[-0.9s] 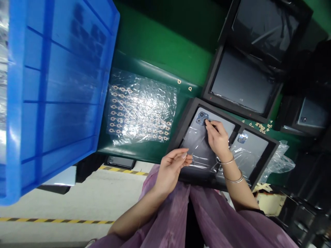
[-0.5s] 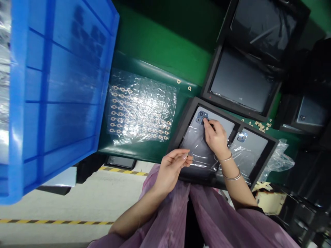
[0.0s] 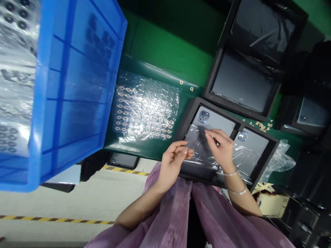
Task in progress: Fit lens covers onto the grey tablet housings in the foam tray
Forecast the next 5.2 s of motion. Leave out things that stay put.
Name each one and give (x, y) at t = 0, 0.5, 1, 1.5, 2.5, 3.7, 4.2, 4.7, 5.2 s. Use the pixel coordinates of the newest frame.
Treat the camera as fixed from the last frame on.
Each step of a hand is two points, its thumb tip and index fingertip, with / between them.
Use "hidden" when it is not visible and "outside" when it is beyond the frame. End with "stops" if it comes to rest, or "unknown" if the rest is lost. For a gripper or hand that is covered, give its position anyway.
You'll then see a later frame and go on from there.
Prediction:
clear bag of black lens covers: (279, 160) (279, 160) (279, 160) (279, 160) (279, 160) (278, 167) (274, 164) (274, 168) (282, 170)
small lens cover: hidden (188, 151) (185, 146) (200, 120) (200, 122) hidden hidden hidden hidden
left hand: (188, 149)/(187, 144) (188, 151)/(186, 145) (184, 146)/(181, 142) (186, 144)/(185, 145) (187, 145)/(185, 145) (282, 155)/(279, 154) (274, 158)/(271, 155) (279, 160)/(278, 158) (184, 129)/(178, 124)
right hand: (208, 137)/(203, 133) (193, 153)/(189, 151) (189, 145)/(187, 147) (201, 121)/(199, 121) (204, 126)/(199, 123) (279, 180)/(271, 171) (265, 169)/(262, 161) (261, 168)/(263, 162) (266, 169)/(270, 162)

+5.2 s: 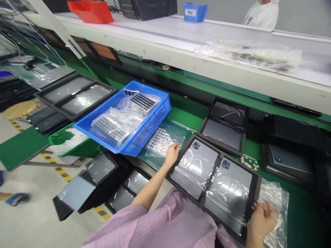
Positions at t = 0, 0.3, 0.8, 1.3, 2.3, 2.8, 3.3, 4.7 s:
clear plastic sheet of ring stickers: (163, 141) (163, 143) (161, 148) (162, 150) (163, 149) (163, 147) (164, 148) (165, 149)
left hand: (184, 149)/(182, 147) (169, 141)/(165, 136) (167, 147)/(164, 141) (160, 148)/(157, 142) (165, 139)/(164, 135) (160, 134)/(160, 134) (157, 142)/(157, 139) (165, 140)/(164, 140)
right hand: (257, 203)/(265, 201) (231, 184)/(232, 179) (169, 143)/(166, 139) unknown

